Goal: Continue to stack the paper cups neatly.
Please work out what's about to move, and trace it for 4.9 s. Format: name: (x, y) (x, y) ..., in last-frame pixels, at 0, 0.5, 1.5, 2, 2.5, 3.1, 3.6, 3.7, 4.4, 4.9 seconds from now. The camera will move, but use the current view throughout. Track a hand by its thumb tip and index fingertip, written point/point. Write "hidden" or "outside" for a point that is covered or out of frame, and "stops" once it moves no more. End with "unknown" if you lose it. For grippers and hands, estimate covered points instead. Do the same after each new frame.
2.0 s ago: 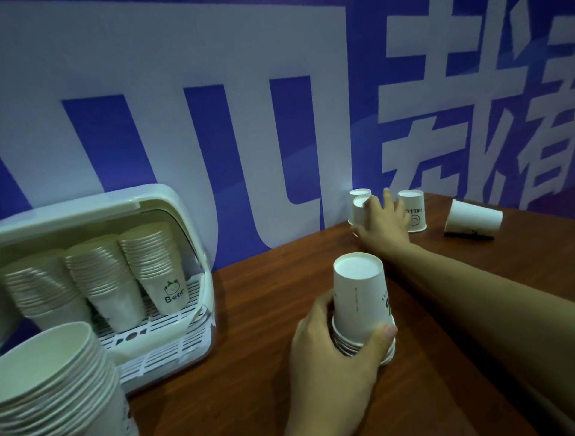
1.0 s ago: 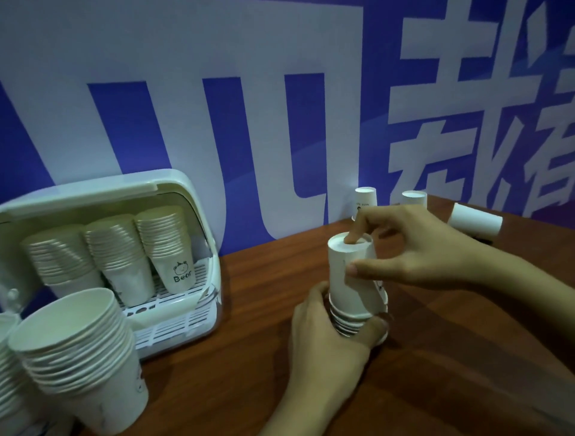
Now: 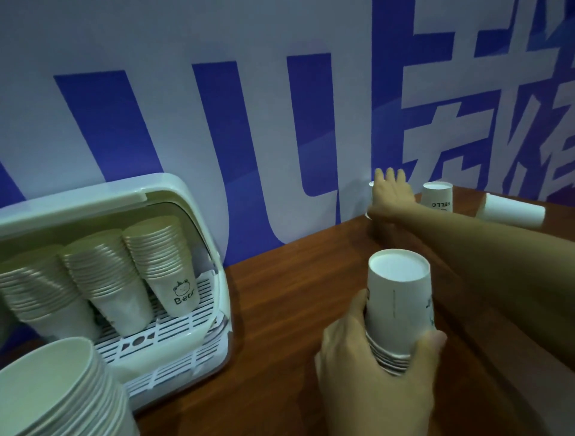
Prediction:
paper cup with percent sign: (374, 200) (357, 171) (399, 305) (405, 301) (414, 300) (409, 304) hidden hidden hidden hidden
paper cup with blue logo: (510, 213) (510, 213) (510, 213) (510, 213) (495, 215) (538, 202) (439, 301) (434, 306) (429, 290) (425, 309)
HELLO smiley paper cup: (437, 199) (437, 199) (437, 199) (437, 199) (437, 199) (437, 199) (437, 199) (437, 199) (435, 203) (419, 181)
right hand: (370, 209)/(379, 169) (353, 167)/(363, 141) (439, 246)/(417, 212) (508, 236)/(530, 209) (477, 234)/(497, 209) (483, 223)/(453, 171) (401, 315)/(389, 257) (400, 320)/(381, 261) (416, 209)/(447, 193) (432, 189)/(411, 164)

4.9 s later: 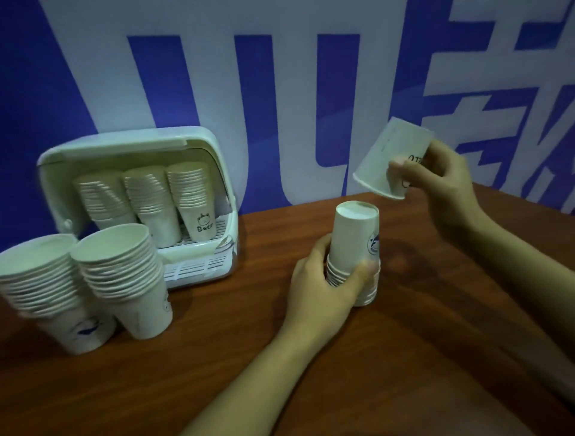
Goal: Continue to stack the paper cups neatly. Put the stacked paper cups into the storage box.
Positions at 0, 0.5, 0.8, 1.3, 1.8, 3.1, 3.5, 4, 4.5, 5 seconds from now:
stack of white paper cups: (349, 280) (354, 282) (346, 270) (272, 278) (258, 236) (159, 210) (159, 208) (157, 207) (154, 208) (152, 207)
HELLO smiley paper cup: (394, 159) (349, 238) (365, 233) (280, 352) (228, 298) hidden hidden hidden hidden hidden
paper cup stack with blue whale print: (54, 295) (54, 295) (54, 295) (54, 295) (54, 295) (100, 222) (104, 224) (99, 225) (97, 221) (95, 227)
left hand: (379, 262)/(344, 231) (382, 301)/(329, 248) (373, 304)/(311, 238) (277, 311)/(224, 216) (70, 306)/outside (124, 237)/(65, 223) (118, 231)/(67, 213) (121, 239)/(54, 195) (123, 234)/(49, 178) (111, 235)/(45, 185)
right hand: (393, 164)/(392, 145) (346, 256)/(347, 216) (362, 257)/(364, 209) (280, 355)/(270, 279) (228, 319)/(243, 263) (152, 242)/(165, 224) (158, 238)/(172, 230) (157, 239)/(171, 233) (161, 238)/(174, 239) (155, 243)/(175, 242)

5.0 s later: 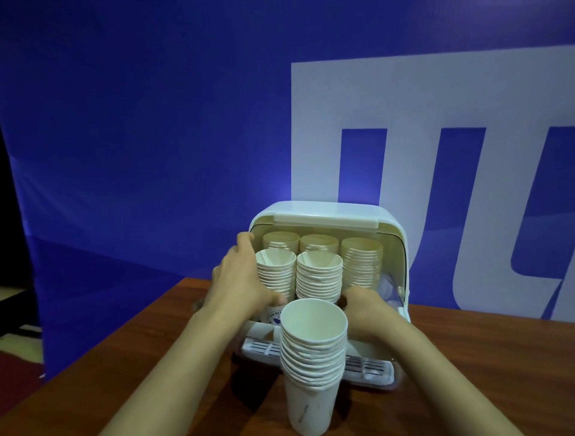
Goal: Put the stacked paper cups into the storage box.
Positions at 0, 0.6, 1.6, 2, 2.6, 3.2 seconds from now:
paper cup stack with blue whale print: (276, 285) (272, 290) (270, 292) (268, 295) (270, 292) (271, 289)
stack of white paper cups with small print: (314, 364) (309, 366) (371, 298) (360, 295) stops
left hand: (286, 297)/(253, 240) (297, 274)/(271, 247) (305, 252)/(281, 241) (303, 251)/(281, 241) (301, 252)/(277, 241) (270, 247)/(251, 225)
right hand: (319, 318)/(336, 321) (294, 387)/(313, 314) (358, 291)/(402, 266) (349, 294)/(392, 268) (348, 303)/(389, 264) (382, 253)/(395, 231)

